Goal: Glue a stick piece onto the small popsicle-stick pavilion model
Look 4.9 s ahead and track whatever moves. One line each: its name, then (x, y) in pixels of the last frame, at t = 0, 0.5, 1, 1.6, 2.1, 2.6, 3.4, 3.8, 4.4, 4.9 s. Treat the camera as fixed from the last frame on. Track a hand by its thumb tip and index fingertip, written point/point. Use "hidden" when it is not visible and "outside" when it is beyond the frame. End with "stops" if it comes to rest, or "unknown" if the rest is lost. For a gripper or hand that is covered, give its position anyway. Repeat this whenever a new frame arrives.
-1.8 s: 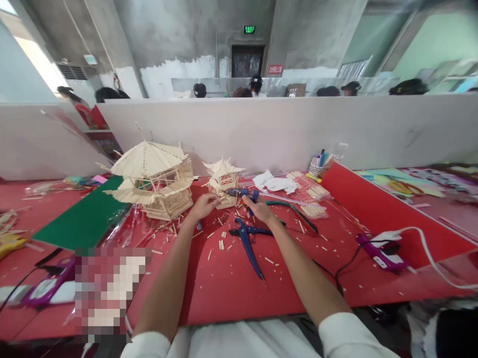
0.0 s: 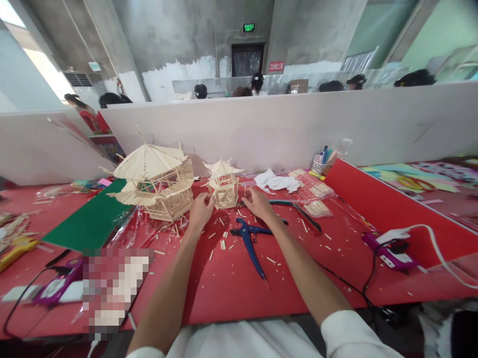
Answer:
blue-handled cutters: (249, 237) (249, 237) (249, 237) (249, 237) (249, 237) (249, 237) (249, 237) (249, 237) (254, 243) (259, 245)
right hand: (243, 198)/(244, 193) (231, 199)/(230, 197) (231, 199)/(230, 197) (232, 199)/(231, 198) (232, 199)/(230, 197) (232, 199)/(230, 197) (233, 197)/(233, 194) (232, 220)/(234, 215) (247, 238)/(242, 222) (242, 240)/(239, 229)

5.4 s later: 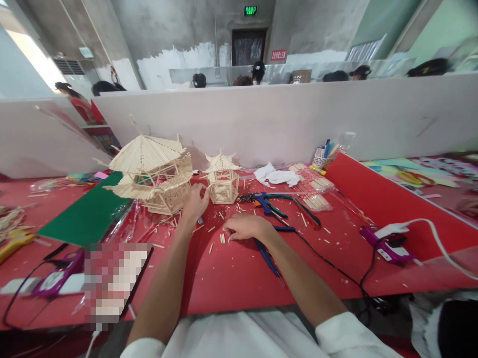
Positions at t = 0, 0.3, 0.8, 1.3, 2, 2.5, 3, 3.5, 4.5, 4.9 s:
blue hot glue gun: (259, 198) (259, 198) (259, 198) (259, 198) (259, 198) (259, 198) (259, 198) (258, 198) (258, 185) (249, 181)
short wooden stick piece: (225, 229) (224, 230) (225, 231) (222, 204) (210, 192) (210, 192) (215, 196) (212, 193) stops
left hand: (208, 189)/(207, 194) (209, 189)/(208, 193) (209, 189)/(207, 194) (209, 190)/(207, 193) (212, 191)/(211, 194) (214, 191)/(211, 194) (219, 197)/(216, 200) (216, 195)/(212, 196) (215, 194)/(211, 195) (214, 193)/(210, 194)
right hand: (232, 239)/(231, 237) (231, 243)/(229, 239) (230, 238)/(230, 238) (225, 206)/(223, 206) (212, 193)/(212, 194) (212, 192)/(211, 193) (230, 196)/(227, 196) (262, 197)/(265, 201) (264, 194)/(268, 199) (255, 191)/(252, 187)

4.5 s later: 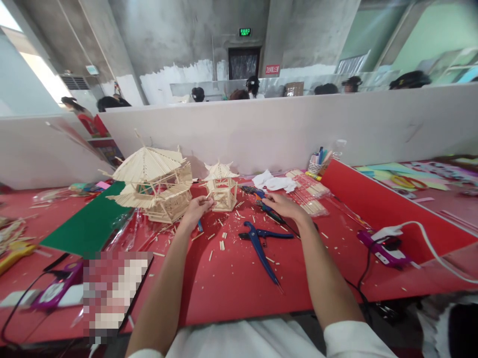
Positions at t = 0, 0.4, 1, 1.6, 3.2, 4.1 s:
blue hot glue gun: (256, 192) (247, 188) (239, 195) (234, 198) stops
right hand: (263, 200)/(266, 205) (253, 197)/(251, 194) (236, 196)/(235, 206) (230, 199)/(232, 209) (231, 199)/(230, 208) (230, 201)/(234, 214)

